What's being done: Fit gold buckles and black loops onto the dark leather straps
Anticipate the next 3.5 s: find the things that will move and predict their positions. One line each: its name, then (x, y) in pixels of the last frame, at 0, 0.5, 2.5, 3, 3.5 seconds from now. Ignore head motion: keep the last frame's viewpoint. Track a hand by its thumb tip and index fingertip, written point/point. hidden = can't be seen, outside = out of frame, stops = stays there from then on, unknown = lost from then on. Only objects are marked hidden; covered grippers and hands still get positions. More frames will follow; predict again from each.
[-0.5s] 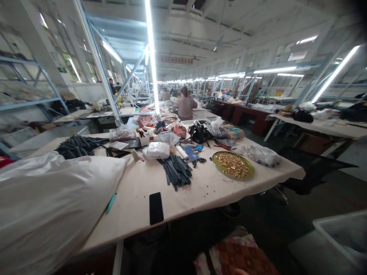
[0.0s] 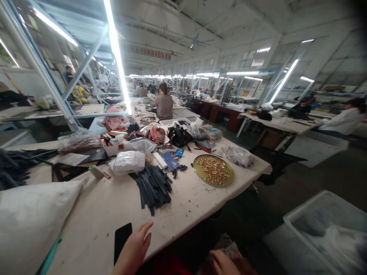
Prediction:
left hand: (151, 233)/(156, 224) (192, 182)/(196, 179) (208, 181)/(202, 175) unknown
right hand: (214, 243)/(212, 238) (216, 161)/(217, 158) (227, 170)/(228, 166) (226, 171)/(226, 168) (226, 177)/(226, 172)

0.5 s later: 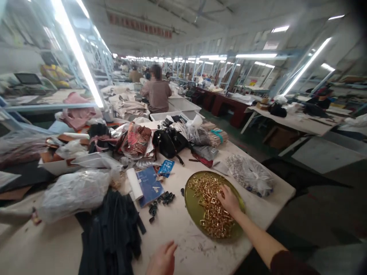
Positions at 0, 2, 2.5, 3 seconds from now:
left hand: (175, 252)/(184, 242) (205, 237)/(196, 220) unknown
right hand: (219, 196)/(221, 188) (238, 218)/(239, 206) (238, 224)/(236, 212) (236, 231)/(236, 218)

